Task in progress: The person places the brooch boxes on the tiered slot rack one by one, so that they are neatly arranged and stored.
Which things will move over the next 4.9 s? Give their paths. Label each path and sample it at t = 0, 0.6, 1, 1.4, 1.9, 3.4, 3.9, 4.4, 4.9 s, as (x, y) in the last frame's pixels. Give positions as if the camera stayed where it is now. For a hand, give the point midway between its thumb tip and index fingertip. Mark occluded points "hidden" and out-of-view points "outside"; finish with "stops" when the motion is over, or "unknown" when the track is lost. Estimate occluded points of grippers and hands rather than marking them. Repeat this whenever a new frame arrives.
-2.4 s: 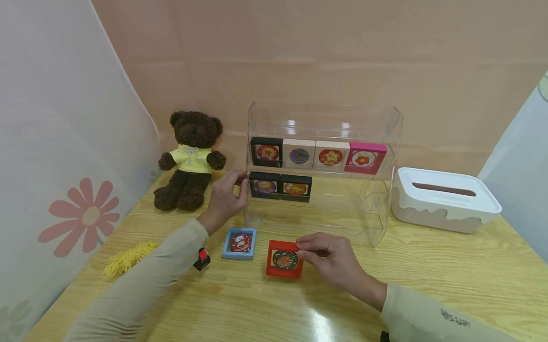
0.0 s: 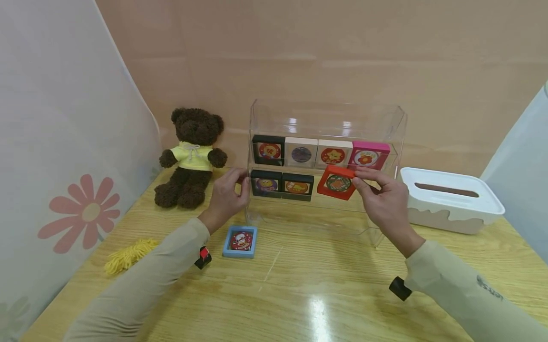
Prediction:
red square brooch box: (337, 182) (332, 184) (329, 189) stops
right hand: (360, 176) (352, 177) (348, 182) (347, 183) (348, 181) (266, 241) (255, 242) stops

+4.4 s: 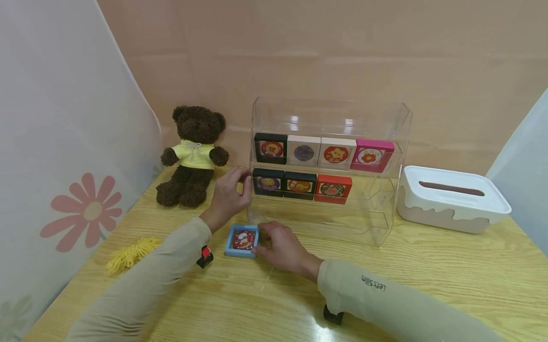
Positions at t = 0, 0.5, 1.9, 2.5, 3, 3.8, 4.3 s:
light blue square brooch box: (242, 240) (243, 243) (273, 258) (309, 244) (340, 218) (368, 193) (379, 178)
right hand: (257, 242) (257, 241) (290, 256) (332, 240) (368, 217) (399, 190) (414, 175)

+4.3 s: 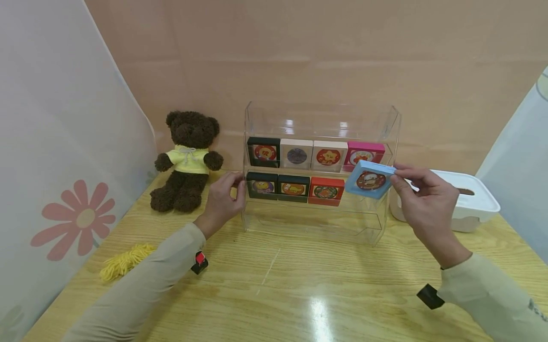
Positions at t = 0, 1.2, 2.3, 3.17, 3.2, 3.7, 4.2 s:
light blue square brooch box: (370, 180) (362, 186) (362, 190) (362, 190) (362, 190) (359, 194) (359, 194)
right hand: (403, 176) (387, 179) (383, 183) (384, 183) (384, 184) (381, 189) (382, 190)

